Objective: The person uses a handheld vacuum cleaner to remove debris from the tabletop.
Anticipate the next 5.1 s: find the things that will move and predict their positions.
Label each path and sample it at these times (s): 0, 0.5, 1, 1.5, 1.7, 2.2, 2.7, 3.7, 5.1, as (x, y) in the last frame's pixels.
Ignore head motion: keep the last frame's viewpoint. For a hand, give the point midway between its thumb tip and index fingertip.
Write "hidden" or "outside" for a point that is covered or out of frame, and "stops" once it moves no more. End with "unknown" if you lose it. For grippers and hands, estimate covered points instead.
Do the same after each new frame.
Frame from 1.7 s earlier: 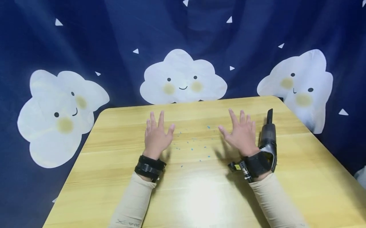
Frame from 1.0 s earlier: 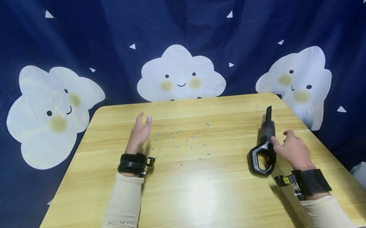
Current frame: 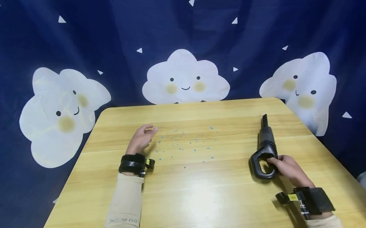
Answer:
black handheld vacuum cleaner: (266, 145) (260, 144) (256, 142) (246, 123) (238, 117) (232, 118) (234, 119) (243, 118) (258, 133)
right hand: (271, 161) (271, 149) (263, 146) (254, 129) (246, 124) (240, 125) (243, 126) (252, 127) (273, 140)

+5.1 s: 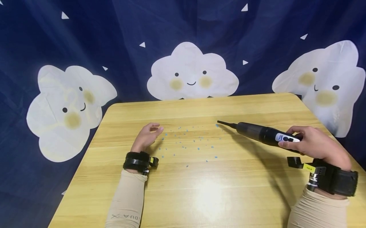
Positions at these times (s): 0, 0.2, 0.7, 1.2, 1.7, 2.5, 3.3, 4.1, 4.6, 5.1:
black handheld vacuum cleaner: (265, 135) (264, 135) (263, 136) (262, 136) (261, 136) (262, 134) (265, 123) (275, 133) (275, 136) (278, 139)
right hand: (283, 142) (282, 142) (280, 143) (277, 143) (276, 143) (278, 142) (281, 132) (293, 140) (296, 143) (297, 145)

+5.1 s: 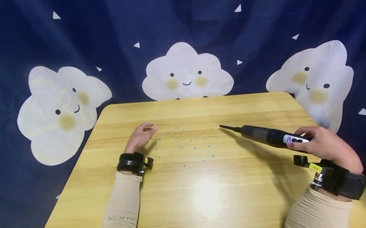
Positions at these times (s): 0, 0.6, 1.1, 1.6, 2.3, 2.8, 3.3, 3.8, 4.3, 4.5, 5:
black handheld vacuum cleaner: (272, 137) (270, 138) (270, 138) (270, 138) (268, 139) (260, 135) (249, 132) (245, 132) (243, 132) (243, 132) (238, 119)
left hand: (153, 126) (153, 126) (154, 126) (152, 124) (141, 123) (137, 127) (136, 129) stops
right hand: (291, 143) (288, 143) (290, 145) (290, 145) (286, 144) (278, 140) (265, 138) (260, 136) (259, 137) (259, 136) (253, 124)

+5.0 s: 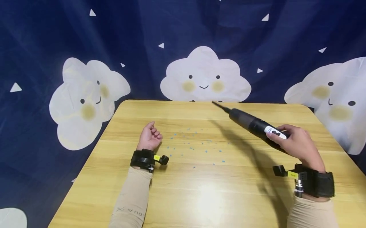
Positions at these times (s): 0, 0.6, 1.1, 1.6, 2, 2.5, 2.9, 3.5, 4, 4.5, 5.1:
black handheld vacuum cleaner: (256, 126) (240, 120) (247, 130) (250, 136) (250, 137) (250, 136) (250, 136) (249, 135) (248, 134) stops
right hand: (271, 133) (252, 120) (260, 130) (263, 135) (263, 136) (262, 135) (263, 135) (261, 134) (260, 134) (258, 135) (258, 135)

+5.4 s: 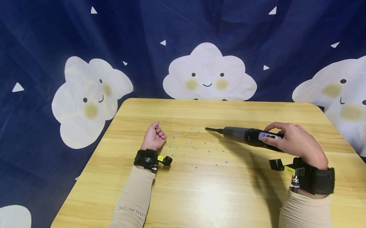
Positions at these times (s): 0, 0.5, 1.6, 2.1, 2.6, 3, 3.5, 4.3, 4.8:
black handheld vacuum cleaner: (249, 136) (247, 136) (237, 133) (233, 134) (232, 134) stops
right hand: (262, 136) (260, 136) (249, 134) (245, 135) (244, 135) (243, 135) stops

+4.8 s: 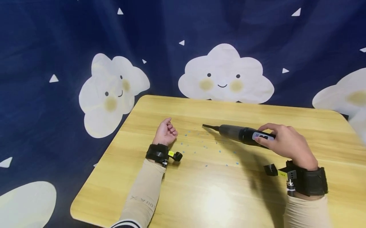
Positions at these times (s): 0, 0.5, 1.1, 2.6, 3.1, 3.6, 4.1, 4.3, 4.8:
black handheld vacuum cleaner: (244, 135) (233, 133) (233, 134) (240, 132) (237, 134) (231, 137) (229, 137) stops
right hand: (255, 136) (245, 133) (244, 134) (252, 132) (249, 135) (242, 136) (240, 137) stops

